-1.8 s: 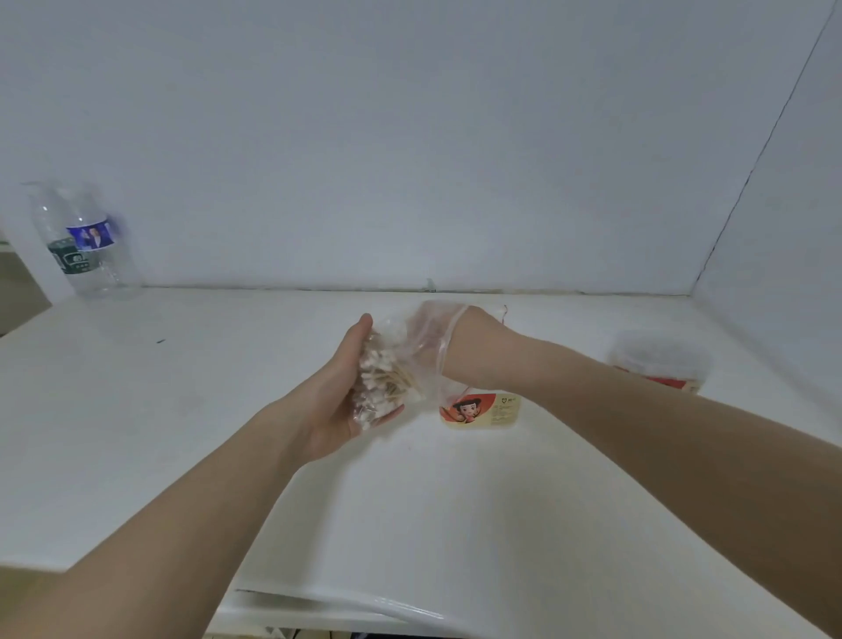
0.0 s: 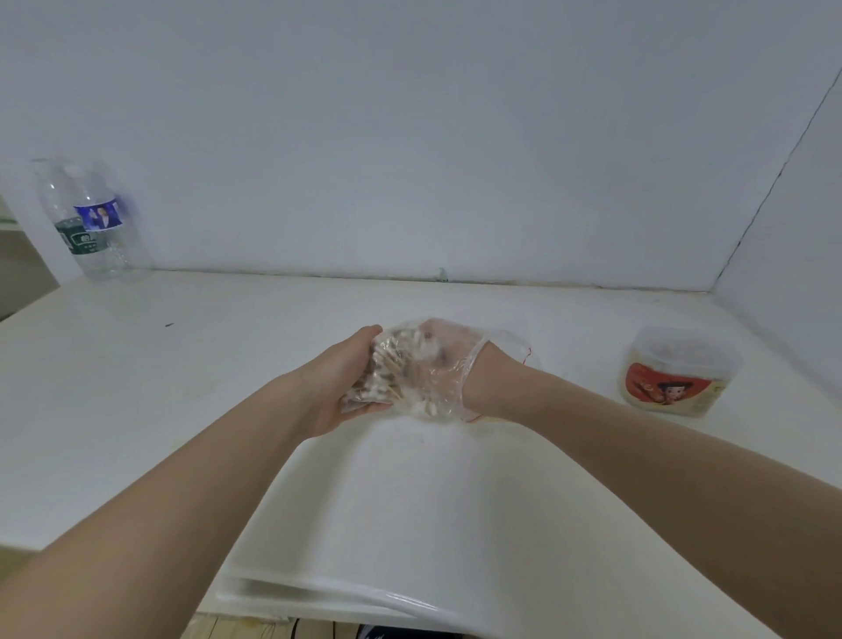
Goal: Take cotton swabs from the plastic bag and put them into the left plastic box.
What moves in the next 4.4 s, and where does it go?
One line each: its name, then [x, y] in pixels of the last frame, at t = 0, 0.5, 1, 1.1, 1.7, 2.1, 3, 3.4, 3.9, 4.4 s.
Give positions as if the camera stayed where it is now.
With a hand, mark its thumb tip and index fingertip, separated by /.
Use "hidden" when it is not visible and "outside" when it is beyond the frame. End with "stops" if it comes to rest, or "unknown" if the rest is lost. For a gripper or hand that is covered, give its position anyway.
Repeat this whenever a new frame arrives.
clear plastic zip bag: [421, 372] [415, 363] [411, 361] [404, 362] [388, 366] [378, 363] stops
bunch of cotton swabs: hidden hidden [435, 348] [453, 346] [471, 337] [496, 336] [514, 329] [517, 335] [525, 334] [541, 325]
left hand: [387, 340]/[409, 363] [378, 351]/[390, 368] [360, 353]/[356, 363] [351, 359]/[348, 364] [313, 373]/[320, 378] [301, 353]/[279, 356] [491, 353]/[472, 337] [471, 344]/[461, 355] [481, 356]/[475, 367] [488, 398]/[461, 400]

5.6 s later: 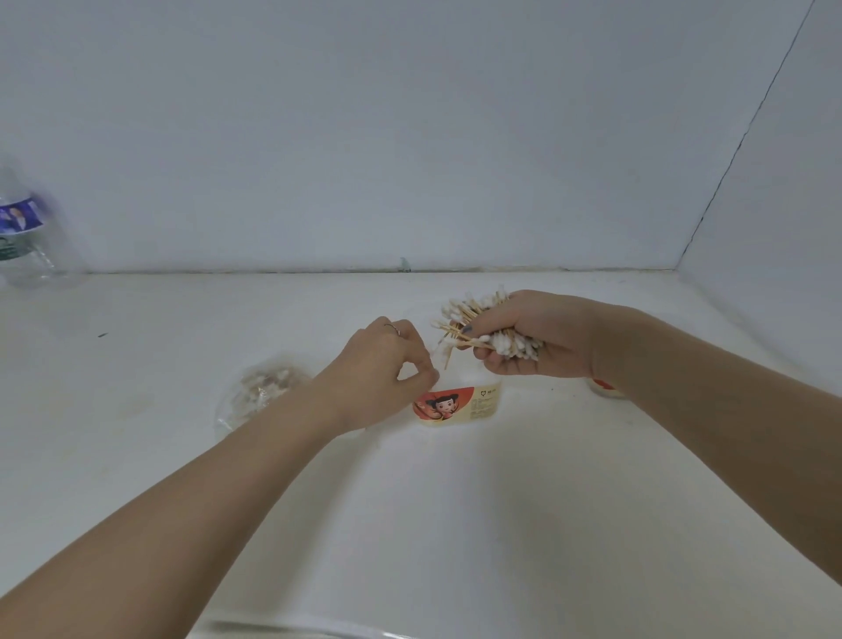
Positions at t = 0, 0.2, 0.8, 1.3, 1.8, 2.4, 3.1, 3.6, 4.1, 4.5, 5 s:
bunch of cotton swabs: [487, 328] [485, 328] [479, 328] [497, 310] [511, 308] [488, 316] [482, 316] [457, 338] [462, 335] [472, 337] [480, 333]
left hand: [436, 370]/[436, 384] [443, 380]/[434, 377] [444, 338]/[446, 343] [414, 315]/[425, 338] [428, 367]/[419, 392] [439, 391]/[434, 410] [437, 347]/[446, 356] [434, 364]/[425, 380] [430, 356]/[426, 372] [422, 360]/[422, 372] [435, 419]/[439, 400]
right hand: [463, 338]/[464, 339] [463, 339]/[461, 338] [457, 337]/[442, 336] [470, 309]/[456, 316] [484, 308]/[483, 311] [461, 315]/[460, 314] [459, 315]/[451, 317] [439, 349]/[438, 341] [443, 343]/[441, 338] [450, 343]/[450, 337] [461, 337]/[457, 331]

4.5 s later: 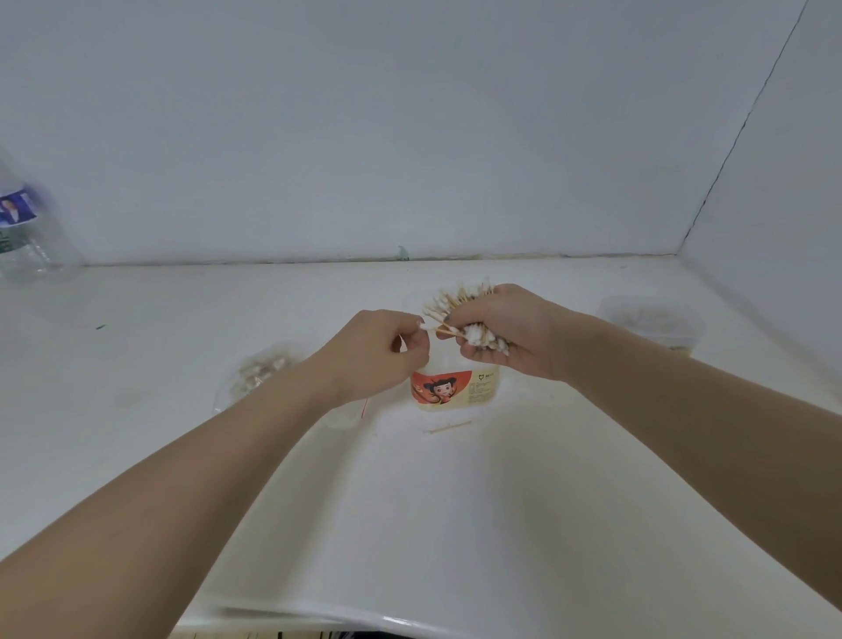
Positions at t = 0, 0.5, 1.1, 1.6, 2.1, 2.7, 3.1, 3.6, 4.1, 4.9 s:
bunch of cotton swabs: [468, 323] [477, 319] [475, 318] [476, 320] [469, 319] [481, 311] [488, 300] [476, 313] [462, 289] [457, 311]
left hand: [418, 347]/[419, 359] [431, 406]/[436, 387] [441, 386]/[440, 377] [449, 310]/[442, 299] [449, 278]/[447, 288] [430, 231]/[436, 273] [446, 303]/[446, 320] [437, 265]/[432, 295] [414, 240]/[419, 282] [444, 384]/[415, 388]
right hand: [446, 330]/[446, 324] [457, 323]/[454, 318] [453, 323]/[447, 318] [446, 315]/[446, 316] [445, 278]/[421, 305] [458, 253]/[443, 291] [453, 269]/[459, 286] [439, 299]/[435, 302] [434, 286]/[444, 298] [437, 286]/[443, 299]

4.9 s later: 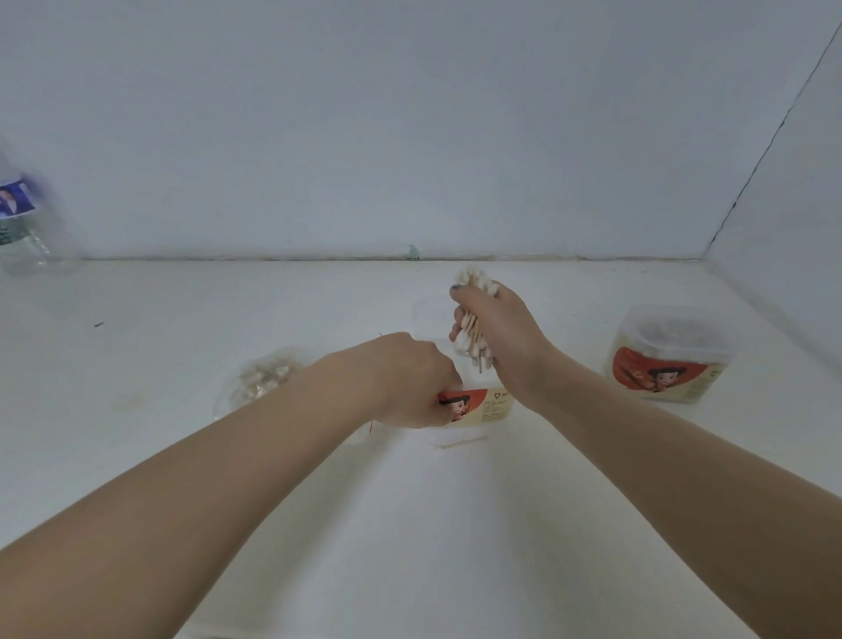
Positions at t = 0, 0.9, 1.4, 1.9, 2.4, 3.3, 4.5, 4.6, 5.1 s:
bunch of cotton swabs: [474, 319] [471, 319] [458, 311] [447, 332] [436, 360] [441, 367] stops
left hand: [458, 398]/[427, 401] [451, 397]/[440, 394] [438, 388]/[432, 397] [426, 389]/[429, 386] [422, 396]/[425, 380] [444, 380]/[427, 333] [435, 390]/[443, 339] [435, 398]/[442, 348] [437, 414]/[452, 359]
right hand: [452, 292]/[458, 306] [449, 305]/[457, 299] [436, 299]/[443, 298] [415, 310]/[436, 305] [413, 320]/[424, 314] [451, 330]/[437, 324] [475, 361]/[445, 340] [477, 364]/[452, 338] [475, 409]/[449, 381]

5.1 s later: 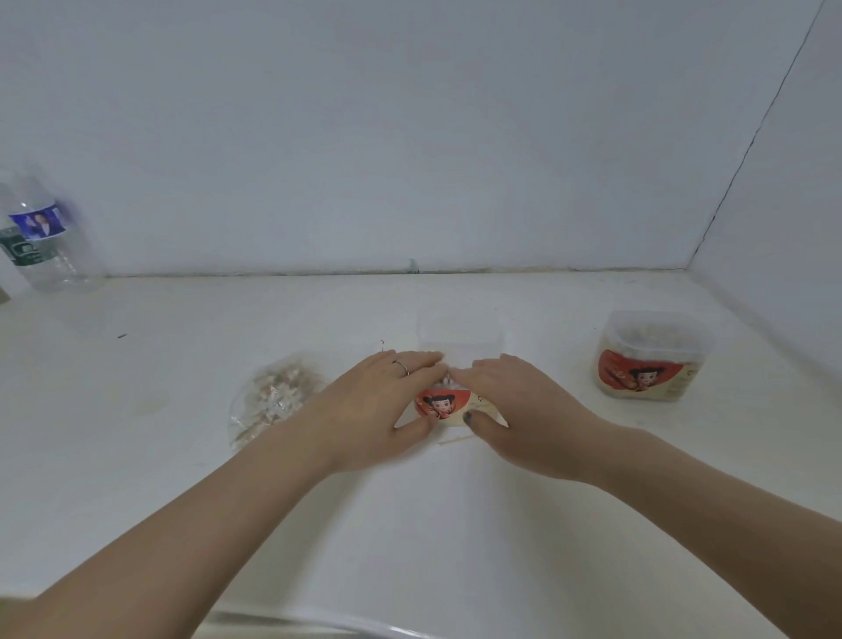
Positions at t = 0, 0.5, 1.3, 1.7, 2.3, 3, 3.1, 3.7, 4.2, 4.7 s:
clear plastic zip bag: [283, 393] [283, 393] [283, 393] [283, 393] [283, 412] [287, 416] [294, 416] [303, 410] [313, 410] [312, 421]
bunch of cotton swabs: hidden hidden hidden hidden hidden hidden hidden [310, 401] [324, 403] [339, 419]
left hand: [434, 409]/[448, 360] [438, 400]/[438, 351] [417, 397]/[429, 352] [286, 341]/[258, 316] [251, 391]/[257, 399] [279, 375]/[260, 388] [281, 378]/[263, 390] [277, 372]/[280, 382] [264, 372]/[281, 382] [284, 371]/[291, 401]
right hand: [469, 404]/[445, 380] [482, 398]/[463, 354] [467, 400]/[436, 377] [405, 367]/[377, 361] [367, 401]/[329, 406] [333, 401]/[328, 413] [347, 406]/[335, 419] [319, 402]/[320, 385] [343, 408]/[328, 399] [322, 416]/[309, 408]

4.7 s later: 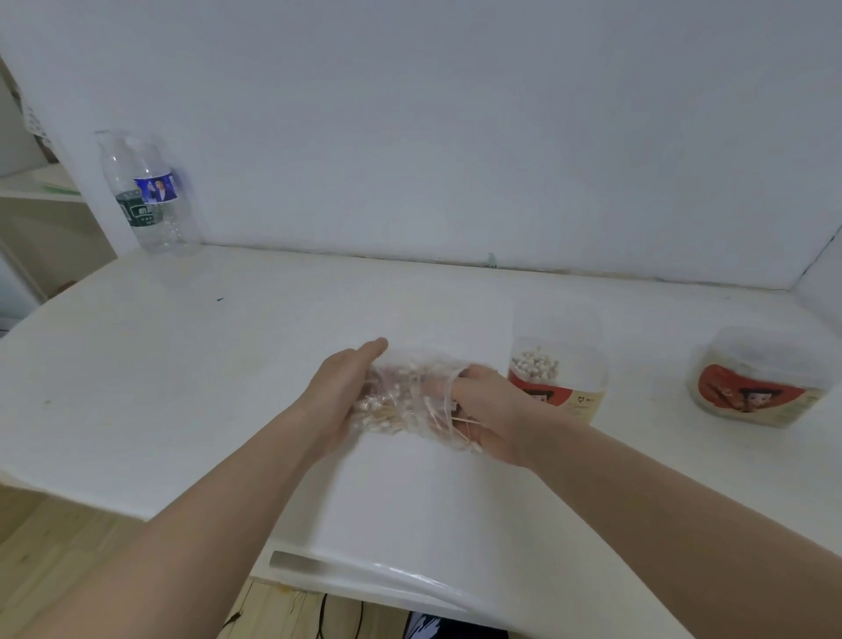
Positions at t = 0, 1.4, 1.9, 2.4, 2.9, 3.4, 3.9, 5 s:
clear plastic zip bag: [410, 397] [357, 377] stops
bunch of cotton swabs: [434, 399] [519, 360] [555, 363] [576, 362] [559, 345] [580, 358] [584, 363] [586, 362]
left hand: [387, 346]/[389, 375] [478, 313]/[473, 276] [543, 310]/[526, 347] [560, 312]/[533, 353] [549, 302]/[518, 352] [569, 314]/[543, 359] [573, 316]/[564, 352] [571, 294]/[563, 346]
right hand: [420, 393]/[404, 384] [516, 347]/[499, 354] [544, 341]/[522, 343] [569, 324]/[535, 347] [594, 338]/[568, 368] [616, 312]/[570, 354] [601, 330]/[568, 344] [595, 336]/[588, 342]

